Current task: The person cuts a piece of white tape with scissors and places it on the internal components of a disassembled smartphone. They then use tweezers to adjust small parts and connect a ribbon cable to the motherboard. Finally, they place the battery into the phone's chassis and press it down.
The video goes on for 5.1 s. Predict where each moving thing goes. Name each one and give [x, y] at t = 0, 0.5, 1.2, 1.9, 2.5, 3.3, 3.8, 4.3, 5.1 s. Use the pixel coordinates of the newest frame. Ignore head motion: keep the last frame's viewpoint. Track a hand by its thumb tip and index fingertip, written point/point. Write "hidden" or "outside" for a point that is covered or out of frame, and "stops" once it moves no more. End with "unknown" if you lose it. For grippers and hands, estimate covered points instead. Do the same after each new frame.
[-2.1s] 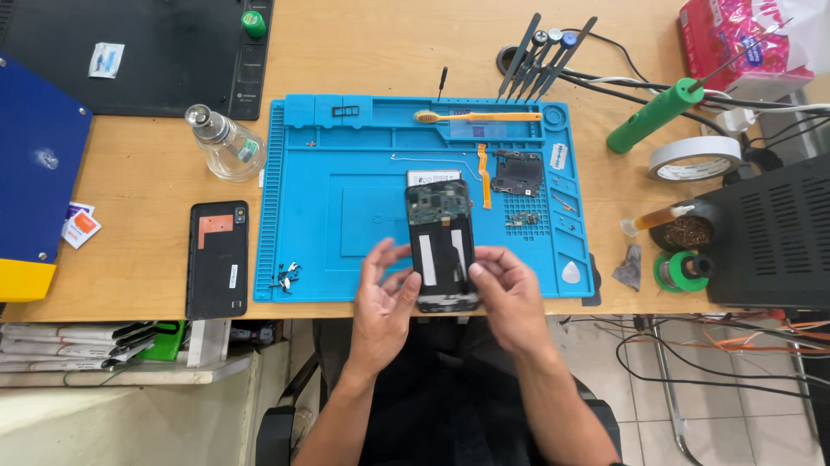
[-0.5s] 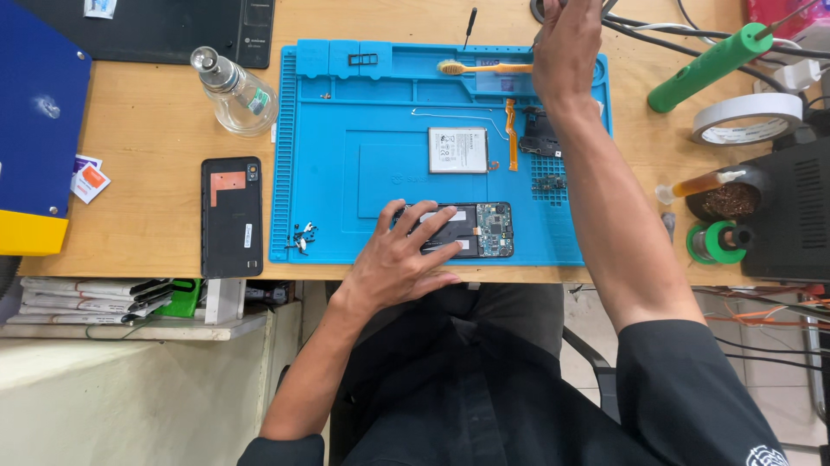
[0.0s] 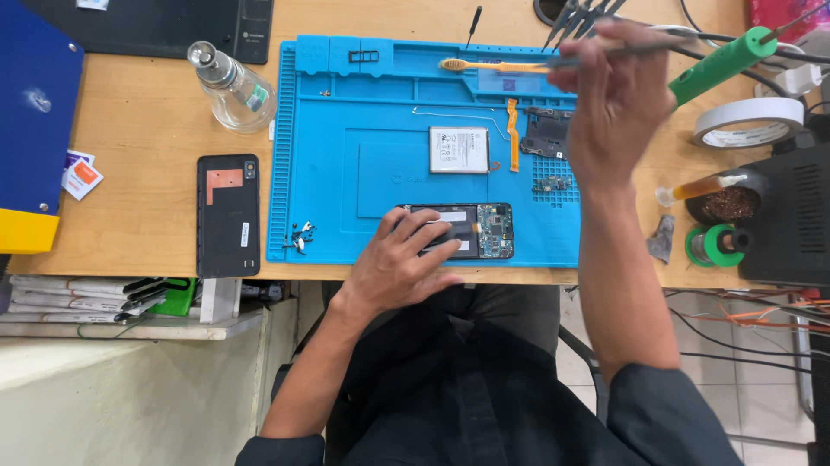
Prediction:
metal tweezers: [620, 52] [498, 288] [535, 245] [519, 240] [524, 270] [518, 271] [520, 266] [519, 269] [527, 263]
left hand: [463, 276]/[453, 245] [418, 238]/[443, 231] [441, 261]/[419, 195] [440, 263]/[440, 211] [453, 266]/[453, 230] [459, 262]/[457, 228] [458, 264]/[457, 227] [465, 268]/[462, 226] [467, 269]/[462, 224]
right hand: [593, 53]/[603, 39] [480, 276]/[479, 269] [493, 257]/[499, 223] [484, 259]/[491, 211] [487, 249]/[490, 248] [487, 247]/[486, 249] [488, 244]/[485, 245] [486, 244]/[486, 248] [493, 242]/[489, 244]

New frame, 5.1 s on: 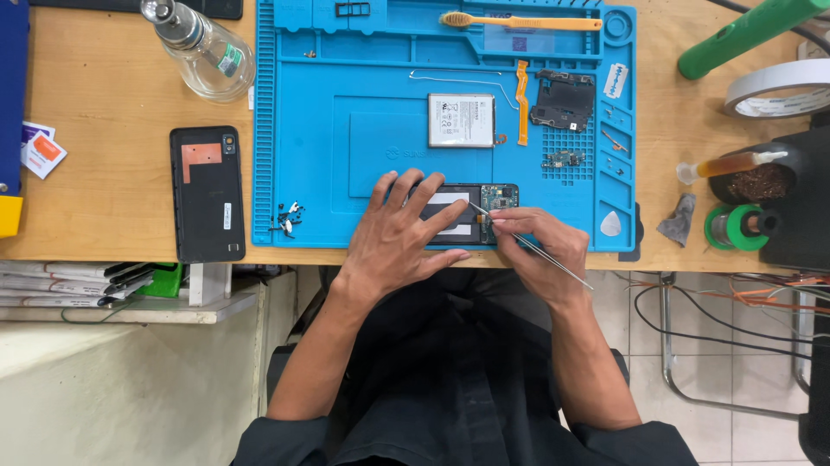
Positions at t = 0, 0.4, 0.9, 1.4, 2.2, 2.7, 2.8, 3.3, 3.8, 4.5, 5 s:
metal tweezers: [532, 247] [530, 247] [532, 248] [531, 246] [525, 248] [507, 249] [519, 252] [514, 252] [519, 252] [534, 286] [532, 284]
white tape backing strip: [447, 198] [447, 198] [447, 198] [447, 198] [447, 198] [447, 198] [447, 198] [454, 198] [326, 165] [385, 140] [385, 140]
left hand: [466, 252]/[462, 203] [466, 251]/[462, 205] [466, 253]/[460, 206] [465, 254]/[459, 206] [462, 249]/[455, 193] [449, 240]/[454, 185] [433, 214]/[452, 176] [451, 194]/[459, 194] [314, 161]/[322, 157] [457, 247]/[457, 224] [461, 247]/[468, 230]
right hand: [495, 224]/[491, 227] [493, 224]/[490, 227] [496, 225]/[492, 227] [493, 225]/[490, 227] [485, 224]/[483, 225] [471, 223]/[470, 228] [482, 221]/[482, 228] [481, 225]/[479, 229] [484, 223]/[486, 228] [495, 261]/[496, 265] [494, 261]/[494, 267]

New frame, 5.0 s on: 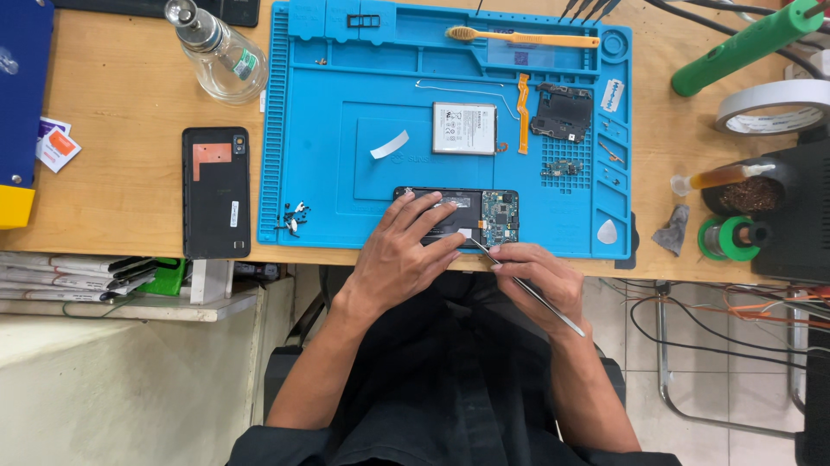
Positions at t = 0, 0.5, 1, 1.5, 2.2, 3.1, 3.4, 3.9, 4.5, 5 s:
metal tweezers: [529, 287] [529, 289] [525, 287] [527, 288] [526, 291] [573, 276] [575, 278] [573, 280] [573, 281] [566, 281]
white tape backing strip: [389, 145] [389, 145] [389, 145] [389, 145] [389, 145] [389, 145] [389, 145] [390, 146] [388, 146] [369, 211]
white tape backing strip: [463, 233] [463, 233] [463, 233] [467, 235] [409, 234] [338, 171] [338, 164] [379, 154] [368, 160] [359, 242]
left hand: [460, 251]/[468, 235] [463, 247]/[461, 234] [465, 247]/[461, 231] [463, 237]/[459, 233] [390, 222]/[397, 222] [349, 168]/[351, 161] [340, 176]/[336, 158] [385, 152]/[383, 148] [377, 146]/[359, 142] [363, 210]/[354, 187]
right hand: [492, 265]/[493, 270] [492, 264]/[494, 270] [488, 263]/[488, 270] [484, 262]/[486, 267] [488, 261]/[489, 267] [535, 249]/[544, 232] [545, 244]/[545, 233] stops

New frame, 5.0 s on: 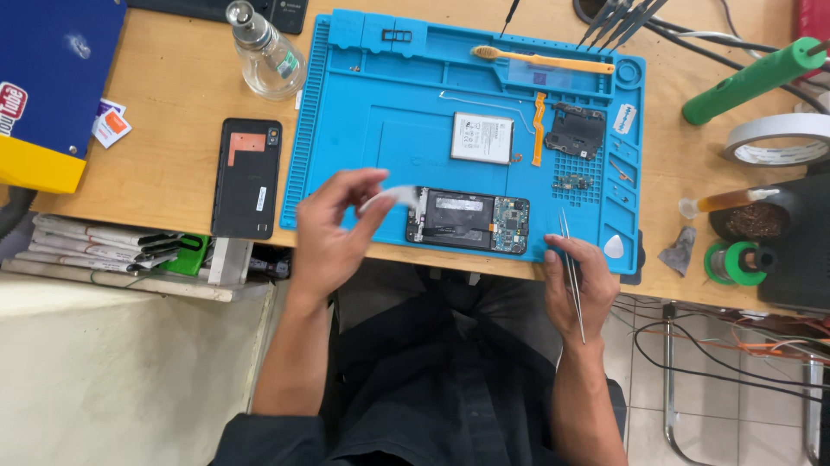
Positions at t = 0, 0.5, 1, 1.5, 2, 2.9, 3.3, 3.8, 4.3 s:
metal tweezers: [572, 274] [559, 274] [550, 266] [550, 262] [640, 250] outside stops
white tape backing strip: [392, 195] [292, 316] hidden hidden hidden hidden hidden hidden hidden
white tape backing strip: [388, 198] [293, 316] hidden hidden hidden hidden hidden hidden hidden
left hand: [386, 196]/[380, 174] [289, 319]/[282, 313] [311, 252]/[310, 251] [284, 230]/[287, 234] [344, 282]/[340, 271] [446, 250]/[434, 191] [446, 248]/[436, 194] [467, 239]/[463, 230] [442, 231]/[425, 232]
right hand: [550, 248]/[553, 239] [546, 245]/[550, 237] [545, 241]/[548, 233] [546, 239]/[550, 232] [589, 237]/[576, 229] [583, 19]/[600, 18] [585, 49]/[600, 70] [512, 251]/[529, 200] [524, 223]/[536, 195]

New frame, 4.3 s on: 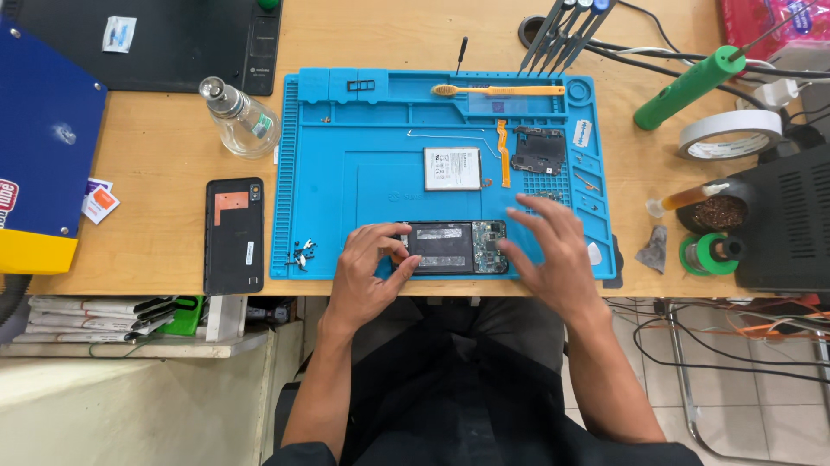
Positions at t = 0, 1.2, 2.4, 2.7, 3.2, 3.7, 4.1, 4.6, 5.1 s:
white phone battery: [453, 168] [443, 246] stops
left hand: [420, 258]/[405, 261] [408, 273]/[394, 266] [408, 271]/[395, 267] [408, 271]/[395, 266] [439, 283]/[433, 243] [458, 283]/[455, 250] [468, 282]/[471, 260] stops
right hand: [497, 239]/[504, 211] [450, 268]/[448, 229] [443, 270]/[445, 224] [441, 273]/[447, 221] [462, 277]/[476, 225] [478, 255]/[495, 224] stops

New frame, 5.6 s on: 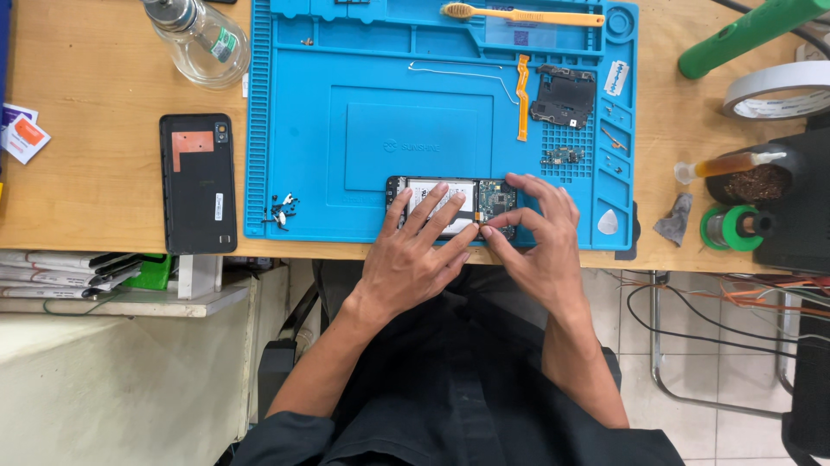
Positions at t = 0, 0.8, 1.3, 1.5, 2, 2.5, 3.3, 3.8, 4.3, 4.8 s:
open smartphone chassis: [450, 208] [450, 208] [450, 208] [450, 208] [450, 208] [450, 208] [450, 208] [451, 200] [460, 194] [474, 233]
white phone battery: [441, 207] [441, 207] [441, 207] [441, 207] [441, 207] [441, 207] [441, 207] [442, 202] [444, 201] [473, 256]
left hand: [468, 253]/[477, 228] [466, 253]/[480, 227] [467, 253]/[481, 226] [467, 251]/[481, 224] [467, 252]/[478, 229] [466, 254]/[476, 228] [457, 249]/[462, 193] [452, 234]/[459, 161] [447, 184]/[457, 159] [466, 257]/[456, 234]
right hand: [484, 230]/[489, 227] [488, 226]/[494, 230] [491, 227]/[497, 231] [491, 226]/[494, 229] [484, 224]/[502, 213] [487, 223]/[504, 206] [482, 233]/[489, 229] [515, 237]/[533, 224] [511, 242]/[526, 226] [513, 230]/[524, 212]

